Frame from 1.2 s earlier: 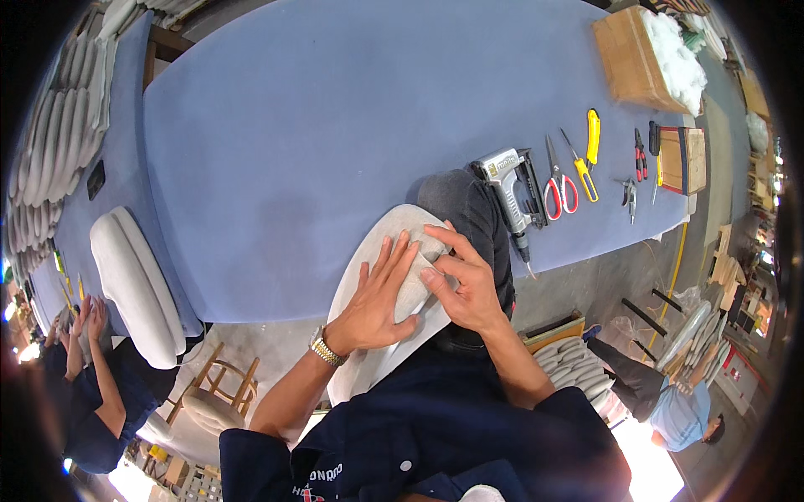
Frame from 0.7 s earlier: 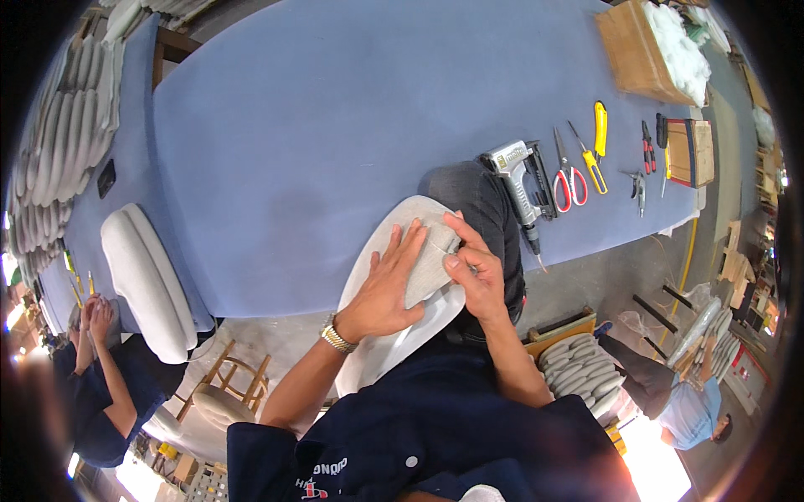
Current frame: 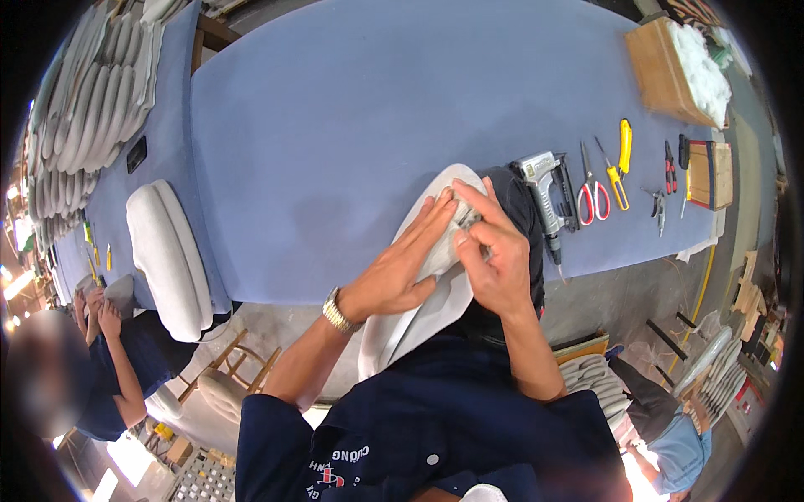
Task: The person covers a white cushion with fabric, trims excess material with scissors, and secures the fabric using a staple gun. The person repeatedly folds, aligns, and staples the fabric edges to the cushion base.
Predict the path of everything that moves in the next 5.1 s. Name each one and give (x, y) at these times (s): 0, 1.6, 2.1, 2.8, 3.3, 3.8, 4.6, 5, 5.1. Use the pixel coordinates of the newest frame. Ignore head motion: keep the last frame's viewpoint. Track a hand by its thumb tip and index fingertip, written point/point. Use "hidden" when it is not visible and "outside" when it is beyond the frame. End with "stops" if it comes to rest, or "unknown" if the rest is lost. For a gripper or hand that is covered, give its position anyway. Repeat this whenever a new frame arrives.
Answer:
light gray fabric-covered cushion: (425, 270) (432, 261) (432, 252) (438, 235) (436, 242) (430, 260) (433, 247) stops
silver pneumatic staple gun: (546, 191) (555, 182) (528, 235) (519, 225) (522, 223) (521, 218) (524, 228) (518, 227) (517, 228)
left hand: (426, 273)/(449, 198) (476, 210)/(460, 163) (465, 214)/(457, 158) (468, 220)/(460, 159) (471, 226)/(461, 154) (469, 234)/(447, 174) (463, 234)/(441, 181) stops
right hand: (460, 235)/(473, 250) (547, 194)/(563, 177) (516, 257)/(520, 212) (508, 254)/(508, 204) (510, 244)/(506, 204) (508, 238)/(507, 204) (515, 250)/(511, 214) (506, 248)/(506, 212) (506, 251)/(506, 213)

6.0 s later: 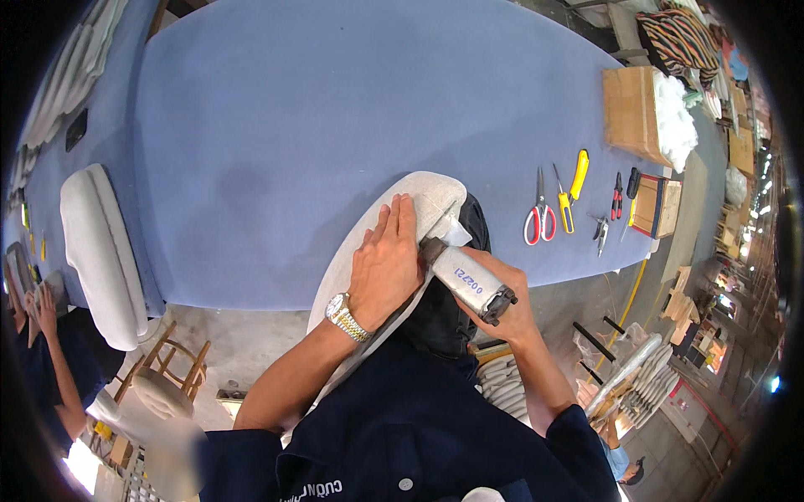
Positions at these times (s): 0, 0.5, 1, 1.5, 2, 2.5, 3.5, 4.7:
light gray fabric-covered cushion: (383, 264) (381, 268) (374, 280) (377, 273) (374, 272) (377, 270) (377, 275) (373, 277)
silver pneumatic staple gun: (469, 280) (456, 266) (460, 246) (459, 266) (450, 271) (453, 289) (449, 276) (440, 303)
left hand: (412, 253)/(401, 199) (417, 254)/(398, 182) (400, 235)/(394, 193) (404, 255)/(375, 210) (399, 259)/(374, 207) (400, 270)/(378, 214) (393, 274)/(366, 223) (388, 280)/(365, 228)
right hand: (455, 294)/(458, 251) (443, 287)/(443, 248) (445, 270)/(450, 247) (440, 286)/(446, 262) (436, 291)/(441, 270) (438, 305)/(441, 285) (431, 298)/(436, 276) (426, 321)/(430, 301)

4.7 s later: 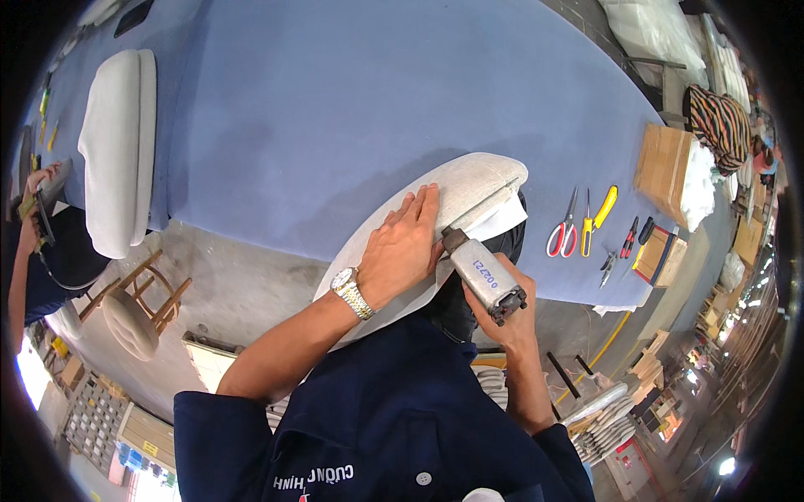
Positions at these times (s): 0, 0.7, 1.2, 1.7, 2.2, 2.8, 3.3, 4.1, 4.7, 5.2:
light gray fabric-covered cushion: (421, 236) (426, 236) (404, 245) (420, 233) (421, 236) (419, 235) (421, 236) (421, 232) (435, 221) (413, 229)
silver pneumatic staple gun: (484, 275) (479, 283) (470, 264) (470, 266) (469, 282) (459, 288) (456, 296) (438, 299) (471, 249) (467, 254)
left hand: (433, 244)/(428, 186) (424, 252)/(427, 188) (414, 225)/(418, 181) (415, 253)/(395, 197) (415, 261)/(400, 205) (411, 262)/(402, 204) (407, 269)/(399, 210) (397, 256)/(397, 196) (426, 245)/(434, 187) (395, 205)/(406, 187)
right hand: (465, 290)/(475, 271) (462, 294)/(470, 279) (451, 278)/(461, 261) (449, 277)/(460, 260) (451, 291)/(459, 276) (442, 298)/(452, 283) (438, 307)/(447, 288) (423, 311)/(430, 285) (451, 272)/(460, 248) (446, 270)/(457, 247)

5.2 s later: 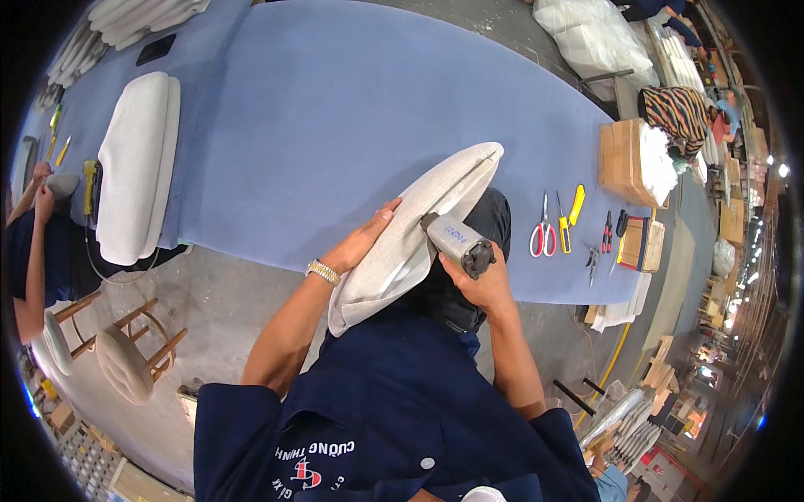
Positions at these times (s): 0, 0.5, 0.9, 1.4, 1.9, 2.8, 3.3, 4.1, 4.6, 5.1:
light gray fabric-covered cushion: (408, 235) (420, 226) (423, 224) (424, 222) (422, 222) (424, 223) (425, 225) (423, 226) stops
silver pneumatic staple gun: (459, 242) (462, 249) (460, 261) (458, 265) (460, 267) (452, 273) (451, 274) (447, 272) (445, 284) (439, 290)
left hand: (392, 209)/(398, 202) (414, 252)/(392, 205) (412, 255)/(393, 207) (413, 259)/(393, 210) (415, 261)/(395, 211) (406, 260)/(392, 208) (411, 261)/(399, 206) (404, 269)/(383, 220) (400, 276)/(383, 224) (396, 278)/(382, 225)
right hand: (442, 259)/(449, 239) (445, 265)/(451, 249) (446, 275)/(449, 255) (449, 290)/(451, 254) (449, 283)/(449, 261) (439, 285)/(441, 265) (438, 286)/(439, 267) (434, 285)/(437, 266) (434, 300)/(438, 277) (430, 305)/(433, 281)

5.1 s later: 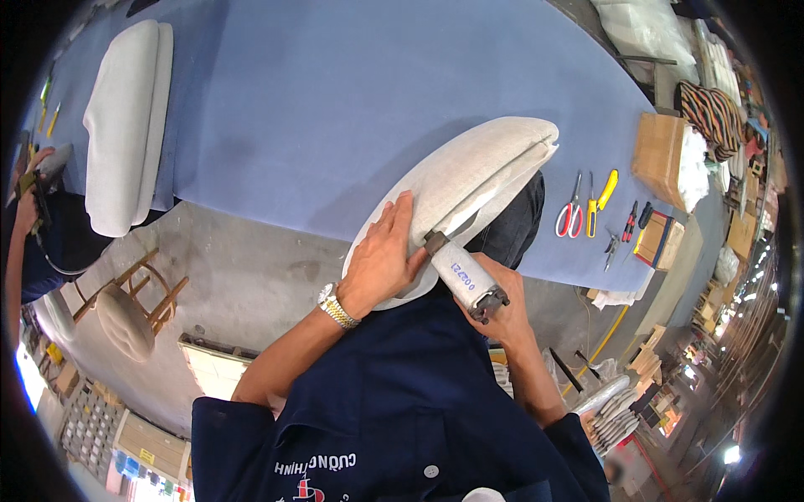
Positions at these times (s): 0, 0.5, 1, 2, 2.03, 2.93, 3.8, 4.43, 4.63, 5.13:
silver pneumatic staple gun: (465, 276) (459, 280) (454, 268) (451, 265) (452, 266) (443, 278) (449, 288) (441, 283) (436, 290) (434, 289)
left hand: (417, 252)/(406, 192) (409, 251)/(402, 189) (409, 248)/(410, 177) (411, 255)/(393, 198) (410, 255)/(392, 199) (397, 255)/(386, 196) (407, 267)/(403, 200) (397, 270)/(377, 211) stops
right hand: (453, 291)/(459, 265) (446, 297)/(452, 269) (437, 281)/(444, 262) (438, 282)/(443, 258) (438, 283)/(443, 258) (436, 296)/(437, 269) (437, 301)/(440, 277) (429, 296)/(432, 275) (427, 301)/(430, 280) (422, 301)/(425, 284)

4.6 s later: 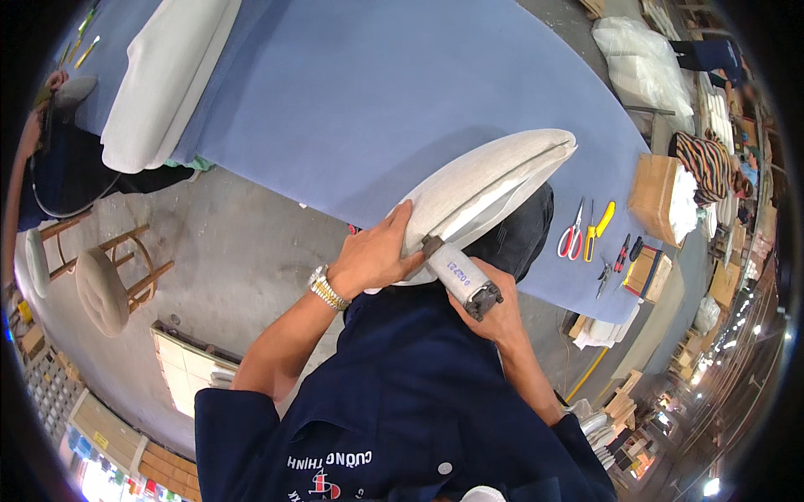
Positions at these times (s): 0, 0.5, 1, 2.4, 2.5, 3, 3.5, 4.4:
light gray fabric-covered cushion: (477, 197) (475, 197) (466, 204) (465, 195) stops
silver pneumatic staple gun: (461, 276) (458, 275) (455, 279) (439, 281) (437, 281) (437, 294) (433, 299) (427, 304)
left hand: (417, 258)/(405, 198) (414, 259)/(404, 199) (412, 278)/(411, 201) (407, 271)/(391, 213) (405, 271)/(389, 213) (401, 276)/(392, 215) (397, 276)/(392, 214) (388, 287)/(379, 222)
right hand: (450, 287)/(456, 266) (446, 286)/(450, 269) (442, 295)/(447, 272) (433, 295)/(433, 269) (431, 294)/(432, 268) (433, 310)/(432, 280) (432, 310)/(431, 282) (422, 320)/(423, 286)

